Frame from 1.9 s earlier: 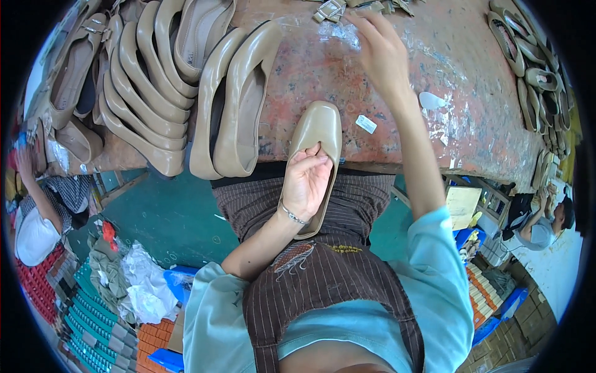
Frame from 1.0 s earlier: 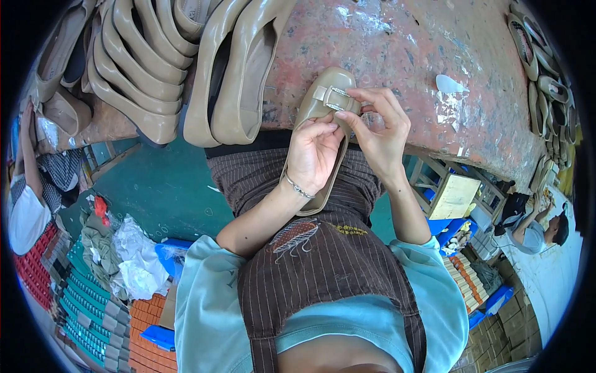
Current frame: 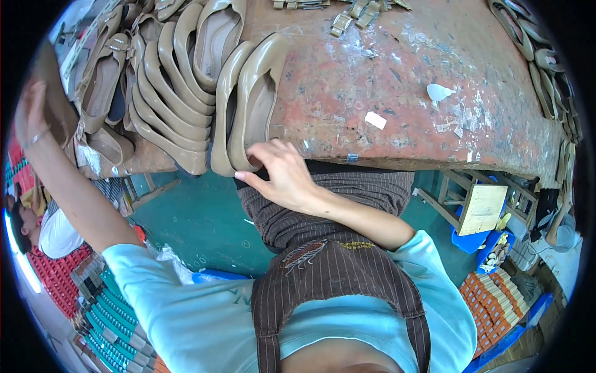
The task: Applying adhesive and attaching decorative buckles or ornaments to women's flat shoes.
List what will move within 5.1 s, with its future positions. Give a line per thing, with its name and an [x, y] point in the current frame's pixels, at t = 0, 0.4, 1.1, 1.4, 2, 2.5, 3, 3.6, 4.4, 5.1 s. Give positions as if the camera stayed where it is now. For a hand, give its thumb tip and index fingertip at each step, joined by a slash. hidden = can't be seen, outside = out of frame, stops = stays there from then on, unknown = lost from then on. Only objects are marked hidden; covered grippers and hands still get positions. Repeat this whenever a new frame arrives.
beige flat shoe: [151, 89] [80, 69] [80, 69] hidden hidden hidden hidden hidden hidden hidden
beige flat shoe: [258, 101] [321, 124] [316, 155] [314, 158] [316, 159] stops
small white glue bottle: [439, 91] [439, 91] [410, 111] [350, 135] [339, 132] [341, 131] [432, 93] stops
beige rhinestone buckle: [341, 23] [341, 23] [341, 23] [341, 23] [341, 23] [341, 23] [341, 23] [341, 23] [355, 77] [321, 122]
right hand: [244, 174]/[252, 156] [305, 191]/[306, 185] [406, 115]/[411, 111] [359, 143]/[358, 129] [352, 138]/[350, 126] [352, 138]/[350, 126] [431, 99]/[435, 87] [374, 43]/[361, 29] [363, 93]/[360, 76] [335, 133]/[324, 109]

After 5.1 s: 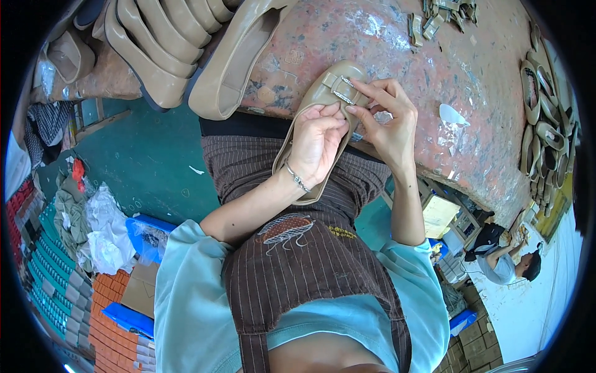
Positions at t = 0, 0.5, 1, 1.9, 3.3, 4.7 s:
beige flat shoe: [237, 53] [237, 53] [237, 53] [338, 113] [324, 130] [318, 130]
small white glue bottle: [452, 115] [452, 115] [452, 115] [452, 115] [375, 110] [462, 116]
left hand: [342, 118]/[340, 101] [342, 92]/[347, 89] unknown
right hand: [354, 109]/[356, 80] [353, 109]/[353, 81] [293, 104]/[292, 91] [430, 147]/[444, 150] [370, 116]/[381, 109] [443, 99]/[461, 98]

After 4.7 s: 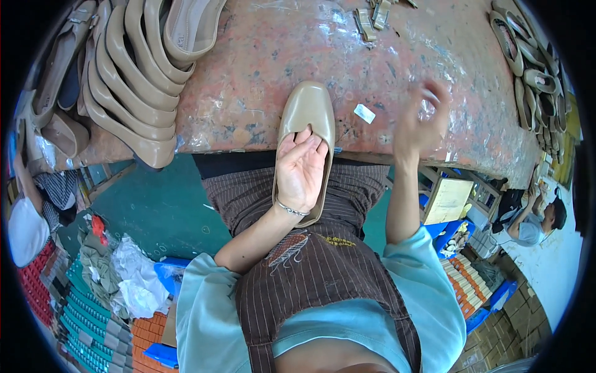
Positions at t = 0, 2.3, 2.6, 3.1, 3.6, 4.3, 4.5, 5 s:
beige flat shoe: [194, 24] outside [311, 110] [311, 120] [296, 154] stops
small white glue bottle: [426, 108] [426, 108] [426, 108] [431, 91] [344, 132] [333, 128] [337, 130] [442, 99]
right hand: [414, 86]/[432, 78] [228, 45]/[240, 31] [292, 201]/[299, 194] [420, 90]/[429, 87] [339, 140]/[347, 125] [333, 135]/[344, 127] [336, 137]/[347, 128] [430, 94]/[435, 84]

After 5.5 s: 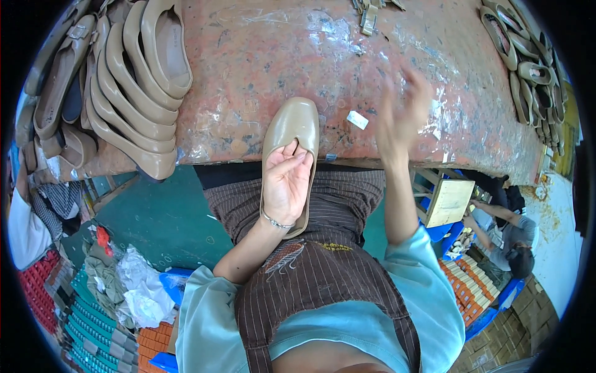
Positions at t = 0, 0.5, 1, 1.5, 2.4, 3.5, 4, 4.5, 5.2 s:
beige flat shoe: [168, 45] [168, 45] [168, 45] [168, 45] [182, 34] [294, 151] [290, 173] stops
small white glue bottle: [431, 103] [428, 105] [428, 105] [428, 105] [428, 105] [414, 120] [328, 145] [321, 143] [346, 130]
beige rhinestone buckle: [369, 20] [342, 91] [305, 121] [300, 120] hidden hidden hidden hidden hidden
left hand: [298, 155]/[293, 142] [297, 158]/[293, 146] [303, 150]/[306, 126] [295, 126]/[305, 123] unknown
right hand: [387, 84]/[412, 70] [348, 99]/[344, 91] [309, 117]/[314, 114] [306, 120]/[313, 113] [203, 66]/[206, 63] [407, 118]/[412, 114] [330, 151]/[333, 137] [325, 148]/[332, 140] [348, 138]/[349, 121]

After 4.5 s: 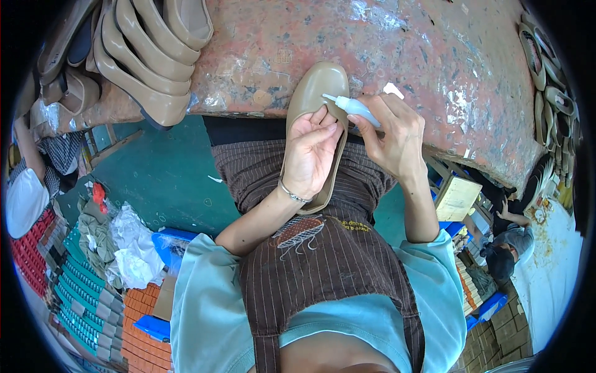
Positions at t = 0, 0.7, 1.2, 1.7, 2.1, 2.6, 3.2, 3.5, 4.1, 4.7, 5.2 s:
beige flat shoe: [316, 133] [316, 133] [315, 136] [319, 135] [312, 134] [312, 136] [303, 134] hidden hidden hidden hidden
beige flat shoe: [189, 19] [189, 19] [189, 19] [189, 19] [189, 19] [189, 19] [189, 19] [189, 19] outside [334, 78] [316, 130]
small white glue bottle: [355, 108] [382, 99] [464, 85] [464, 85] [464, 85] [464, 85] [464, 85] [464, 85] [464, 85] [464, 85] [416, 102]
beige rhinestone buckle: hidden hidden hidden outside [344, 88] [328, 93] [324, 99] hidden hidden hidden hidden
left hand: [333, 125]/[330, 95] [328, 125]/[327, 101] [321, 130]/[320, 110] [327, 127]/[320, 119] [327, 119]/[329, 104] [328, 117]/[336, 95] [320, 101]/[330, 92] unknown
right hand: [356, 115]/[365, 108] [382, 109]/[385, 92] [464, 99]/[481, 101] outside [363, 92]/[363, 83] [343, 91]/[344, 89] [362, 93]/[375, 69] [305, 54]/[304, 47] [299, 37]/[310, 41] [454, 92]/[469, 95] [400, 105]/[405, 95]

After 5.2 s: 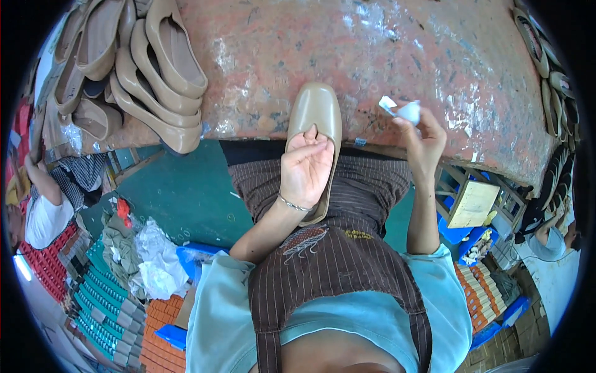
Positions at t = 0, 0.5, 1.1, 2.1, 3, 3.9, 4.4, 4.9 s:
beige flat shoe: [313, 151] [306, 150] [306, 149] [308, 148] [306, 149] [305, 149] [273, 147] [45, 82]
small white glue bottle: [408, 113] [348, 127] [343, 125] [443, 85] [449, 84] stops
beige rhinestone buckle: hidden hidden hidden hidden [365, 8] [323, 115] [304, 115] hidden
left hand: [322, 142]/[312, 132] [327, 142]/[323, 112] [327, 141]/[325, 109] [325, 137]/[318, 130] [312, 130]/[318, 118] [316, 133]/[323, 112] [295, 117]/[299, 105] unknown
right hand: [396, 117]/[400, 106] [344, 135]/[355, 123] [341, 131]/[355, 125] [438, 86]/[439, 80] [372, 14]/[374, 10] [338, 112]/[332, 103] [365, 92]/[361, 91] [183, 107]/[189, 89]

